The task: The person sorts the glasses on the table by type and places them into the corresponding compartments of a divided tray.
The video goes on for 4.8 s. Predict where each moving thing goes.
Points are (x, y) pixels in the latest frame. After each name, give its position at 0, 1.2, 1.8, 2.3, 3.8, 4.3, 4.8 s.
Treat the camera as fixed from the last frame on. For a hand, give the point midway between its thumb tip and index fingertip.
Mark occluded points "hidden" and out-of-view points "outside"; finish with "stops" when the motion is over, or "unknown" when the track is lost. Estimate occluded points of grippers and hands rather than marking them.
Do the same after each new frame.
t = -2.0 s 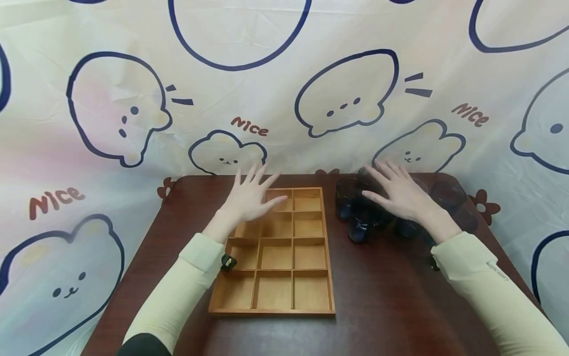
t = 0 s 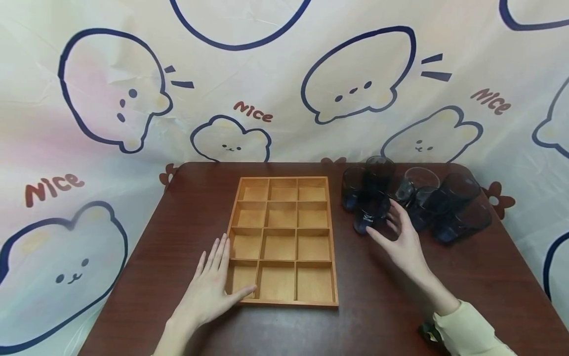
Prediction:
dark tinted glass tumbler: (370, 212) (363, 210) (358, 214) (351, 203) (310, 173) stops
right hand: (373, 214) (358, 206) (356, 201) (345, 191) (307, 163) (305, 166) (304, 173)

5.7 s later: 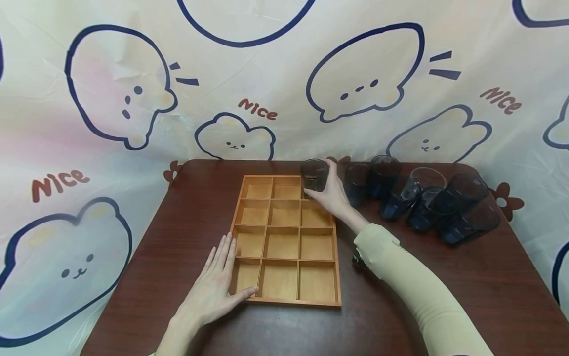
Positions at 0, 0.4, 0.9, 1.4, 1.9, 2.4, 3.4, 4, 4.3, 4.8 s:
right hand: (310, 174) (310, 174) (324, 189) (342, 178) (355, 174) (364, 186) (351, 179) (348, 173) stops

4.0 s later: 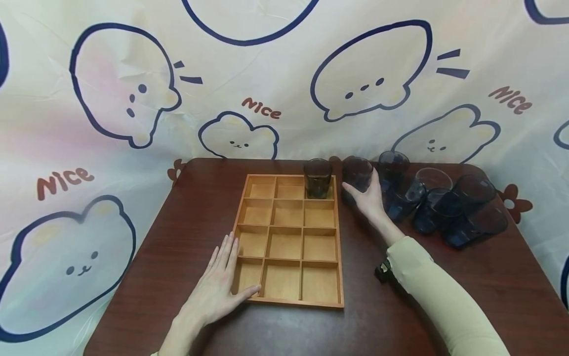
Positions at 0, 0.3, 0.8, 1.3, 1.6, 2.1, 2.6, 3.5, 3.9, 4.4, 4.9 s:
dark tinted glass tumbler: (356, 180) (356, 180) (354, 181) (345, 189) (335, 195) (323, 200) (322, 200) (323, 204) stops
right hand: (352, 173) (350, 172) (351, 172) (341, 180) (329, 186) (315, 195) (315, 196) (314, 201) (314, 202) (321, 202) (347, 210)

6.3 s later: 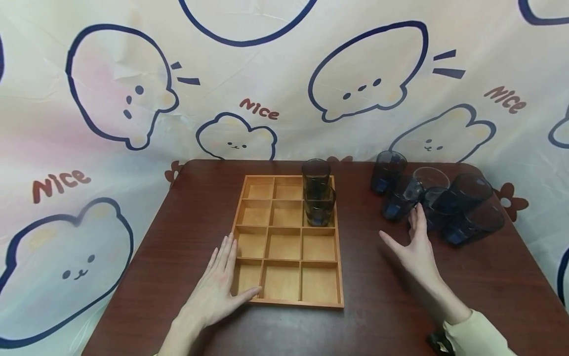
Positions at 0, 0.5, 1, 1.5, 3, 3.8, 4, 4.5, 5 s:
dark tinted glass tumbler: (403, 199) (397, 197) (397, 196) (397, 194) (376, 206) (345, 221) (336, 226) (324, 228) (324, 232)
right hand: (396, 217) (394, 207) (388, 192) (386, 190) (369, 197) (337, 218) (329, 220) (316, 225) (313, 233)

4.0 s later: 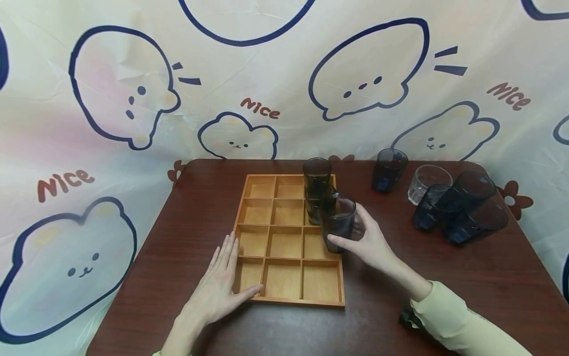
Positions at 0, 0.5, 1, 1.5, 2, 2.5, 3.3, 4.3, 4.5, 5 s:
dark tinted glass tumbler: (337, 224) (325, 226) (325, 230) stops
right hand: (330, 218) (317, 224) (314, 231) (311, 235) (312, 234) (329, 226) (381, 186) (390, 171) (390, 168) (386, 166)

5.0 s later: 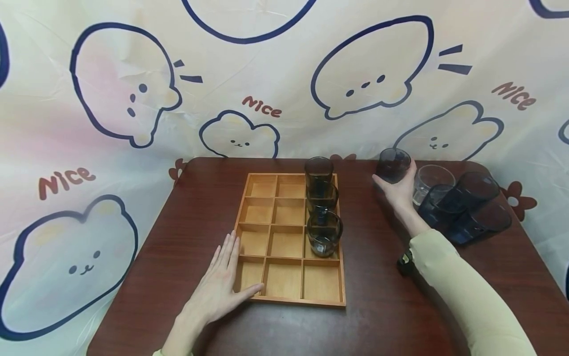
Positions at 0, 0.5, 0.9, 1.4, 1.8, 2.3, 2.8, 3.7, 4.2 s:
dark tinted glass tumbler: (392, 168) (389, 170) (384, 173) (382, 178) (381, 187) (379, 204) (373, 222) (343, 255) (323, 270)
right hand: (388, 166) (384, 166) (382, 166) (381, 169) (381, 179) (380, 195) (371, 214) (340, 255) (318, 270)

